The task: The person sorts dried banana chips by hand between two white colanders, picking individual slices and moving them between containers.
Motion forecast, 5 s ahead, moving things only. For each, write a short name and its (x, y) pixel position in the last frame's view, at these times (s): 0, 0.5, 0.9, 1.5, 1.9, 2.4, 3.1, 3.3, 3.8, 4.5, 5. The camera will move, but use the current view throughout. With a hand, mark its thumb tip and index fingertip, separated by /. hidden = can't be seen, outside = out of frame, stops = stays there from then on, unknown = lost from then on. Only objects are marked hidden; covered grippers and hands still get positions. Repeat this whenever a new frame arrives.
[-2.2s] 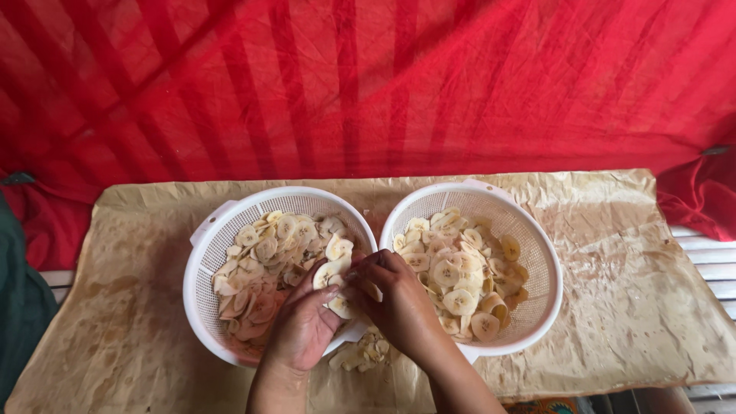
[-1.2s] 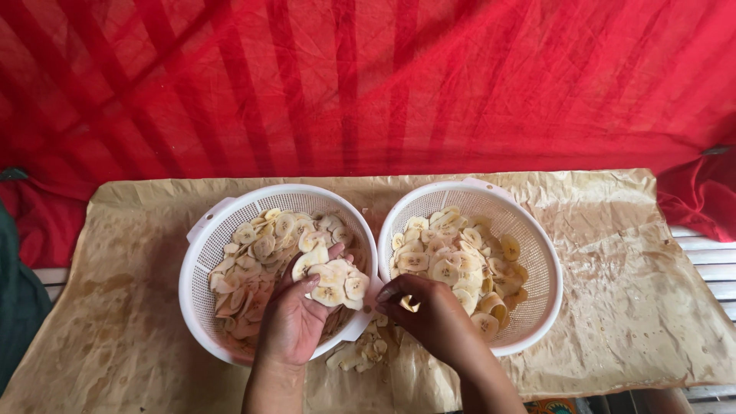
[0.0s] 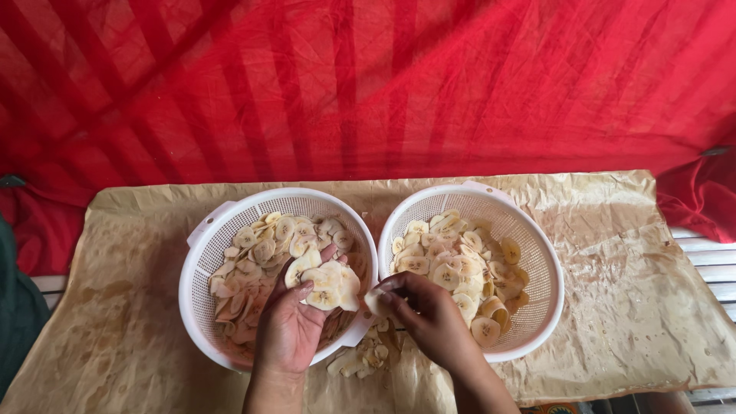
handful of banana slices: (327, 283) (327, 279) (326, 279) (340, 285) (353, 301) (337, 288) (329, 277) (333, 286) (319, 278) (336, 276) (338, 276)
left hand: (308, 285)/(314, 243) (322, 304)/(334, 249) (326, 298)/(335, 252) (334, 304)/(342, 256) (336, 313)/(348, 265) (324, 298)/(331, 252) (338, 287)/(341, 251) (333, 286)/(336, 253) (305, 283)/(300, 242) (323, 281)/(325, 246) (324, 284)/(328, 246)
right hand: (387, 299)/(379, 293) (346, 306)/(338, 285) (341, 297)/(341, 278) (354, 289)/(357, 272) (369, 286)/(371, 279) (426, 266)/(428, 260) (345, 302)/(342, 279) (377, 284)/(376, 267) (386, 307)/(372, 283) (356, 311)/(355, 282) (388, 299)/(392, 288)

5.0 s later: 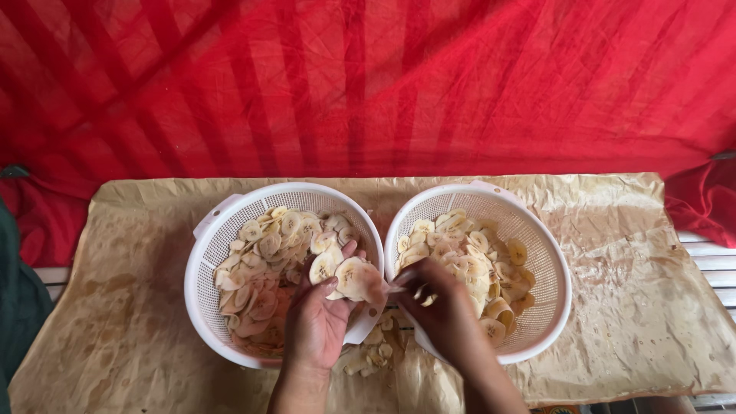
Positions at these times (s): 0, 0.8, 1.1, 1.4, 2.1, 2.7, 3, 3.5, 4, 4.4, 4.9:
handful of banana slices: (343, 274) (342, 265) (343, 266) (345, 267) (362, 284) (353, 256) (355, 274) (370, 296) (371, 303) stops
thin banana slice: hidden hidden hidden hidden hidden hidden (354, 244) (363, 248) (367, 252) (372, 257) (384, 266)
left hand: (329, 281)/(333, 243) (340, 284)/(342, 244) (342, 284)/(344, 244) (345, 286)/(344, 244) (339, 284)/(346, 243) (324, 272)/(359, 250) (326, 272)/(361, 248) (355, 285)/(357, 256) (367, 288)/(376, 261) (369, 286)/(375, 262) (363, 283)/(366, 274)
right hand: (393, 297)/(397, 286) (356, 306)/(356, 285) (354, 303)/(358, 277) (365, 288)/(363, 281) (443, 252)/(444, 246) (349, 296)/(344, 268) (361, 287)/(360, 257) (386, 266)/(389, 239) (365, 269)/(376, 244) (391, 263)/(387, 241) (399, 264)/(395, 247)

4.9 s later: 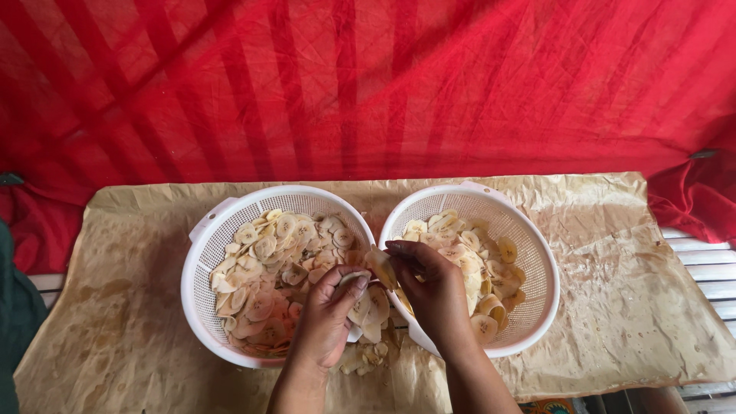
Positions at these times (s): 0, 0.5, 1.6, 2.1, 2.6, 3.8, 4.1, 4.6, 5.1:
handful of banana slices: (368, 304) (358, 288) (370, 304) (362, 295) (356, 283) (363, 291) (357, 282) (349, 284) (348, 283)
oval banana slice: hidden hidden hidden hidden hidden (356, 272) (339, 267) (348, 269) (347, 270)
left hand: (360, 284)/(362, 275) (372, 287)/(366, 264) (360, 284)/(372, 275) (345, 276)/(356, 262) (347, 283)/(353, 249) (372, 298)/(358, 247) (351, 287)/(340, 244) (340, 286)/(345, 242) (326, 272)/(342, 244)
right hand: (395, 264)/(391, 247) (378, 268)/(376, 255) (435, 260)/(426, 249) (436, 257)/(429, 255) (364, 303)/(368, 277) (385, 282)/(382, 276) (406, 295)/(405, 302) (361, 303)/(363, 277) (361, 300)/(364, 290)

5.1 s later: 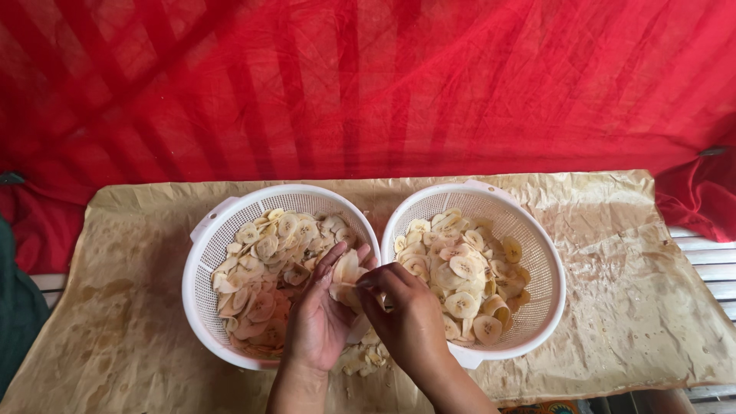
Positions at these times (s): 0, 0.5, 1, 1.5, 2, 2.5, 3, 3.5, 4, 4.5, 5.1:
handful of banana slices: (347, 282) (359, 287) (373, 307) (360, 292) (356, 292) (363, 294) (369, 296) (366, 295) (356, 294) (358, 297) (366, 298)
oval banana slice: (346, 269) (346, 269) (381, 265) hidden hidden hidden hidden hidden hidden hidden hidden
round banana slice: hidden hidden hidden hidden (365, 279) (403, 259) (444, 238) hidden hidden hidden hidden
left hand: (325, 271)/(342, 242) (345, 305)/(346, 242) (352, 310)/(361, 255) (342, 296)/(342, 242) (343, 285)/(346, 245) (356, 291)/(352, 245) (366, 287)/(369, 277) (363, 299)/(371, 265) (361, 296)/(355, 251) (352, 308)/(353, 246) (361, 314)/(355, 246)
right hand: (360, 299)/(363, 289) (433, 253)/(439, 244) (391, 267)/(392, 261) (426, 260)/(431, 240) (373, 301)/(371, 288) (420, 264)/(418, 259) (444, 255)/(449, 241) (430, 260)/(426, 251) (381, 298)/(372, 278) (375, 302)/(375, 277) (425, 261)/(426, 249)

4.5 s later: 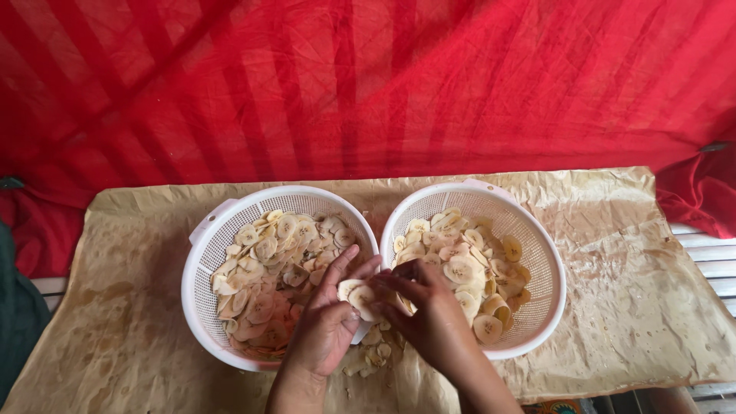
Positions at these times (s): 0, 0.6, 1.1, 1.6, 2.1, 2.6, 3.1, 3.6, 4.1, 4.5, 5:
handful of banana slices: (360, 298) (367, 299) (364, 296) (371, 295) (370, 288) (372, 276) hidden hidden hidden hidden hidden
small clump of banana slices: hidden hidden hidden hidden hidden hidden hidden hidden (241, 280) (236, 274) (348, 266)
small banana slice: hidden hidden (381, 291) (400, 282) (430, 267) hidden hidden hidden hidden hidden hidden
oval banana slice: hidden (354, 293) (350, 291) (374, 279) (372, 272) (372, 272) (410, 287) (444, 263) (459, 250) hidden hidden
left hand: (354, 309)/(355, 247) (363, 315)/(357, 247) (358, 313)/(352, 246) (362, 311)/(360, 248) (359, 305)/(368, 259) (358, 296)/(365, 255) (379, 294)/(386, 253) (307, 284)/(298, 252) (253, 306)/(255, 278) (235, 275)/(247, 254) (339, 260)/(350, 231)
right hand: (377, 303)/(377, 278) (427, 262)/(428, 250) (402, 288)/(403, 273) (416, 279)/(411, 272) (445, 266)/(441, 260) (387, 308)/(378, 294) (414, 292)/(417, 267) (452, 271)/(449, 266) (461, 262)/(460, 253) (439, 275)/(437, 268) (353, 282)/(357, 261)

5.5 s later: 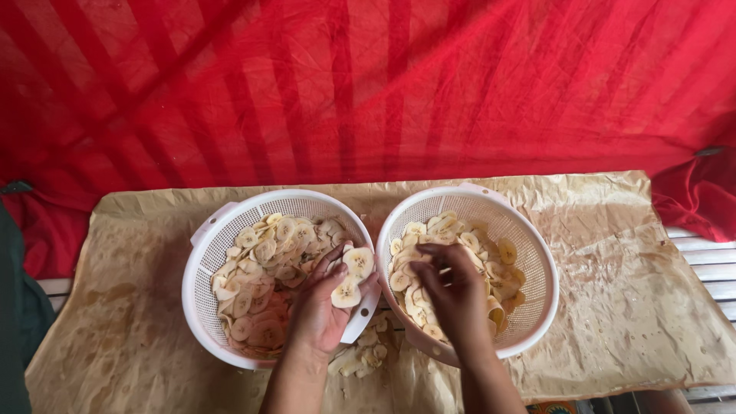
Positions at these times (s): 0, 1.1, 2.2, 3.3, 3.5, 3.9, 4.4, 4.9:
small clump of banana slices: (352, 276) (359, 288) (364, 280) (374, 288) (374, 287) (370, 284) (373, 284) (369, 277)
left hand: (342, 269)/(349, 245) (347, 264)/(366, 257) (346, 272)/(363, 246) (361, 283)/(373, 257) (368, 287)/(373, 256) (374, 290)/(378, 256) (359, 283)/(372, 250) (353, 278)/(364, 246)
right hand: (410, 269)/(412, 254) (431, 260)/(437, 255) (363, 314)/(358, 291) (428, 265)/(420, 263) (444, 261)/(455, 262) (390, 301)/(381, 286) (420, 273)/(426, 261) (380, 299)/(380, 285)

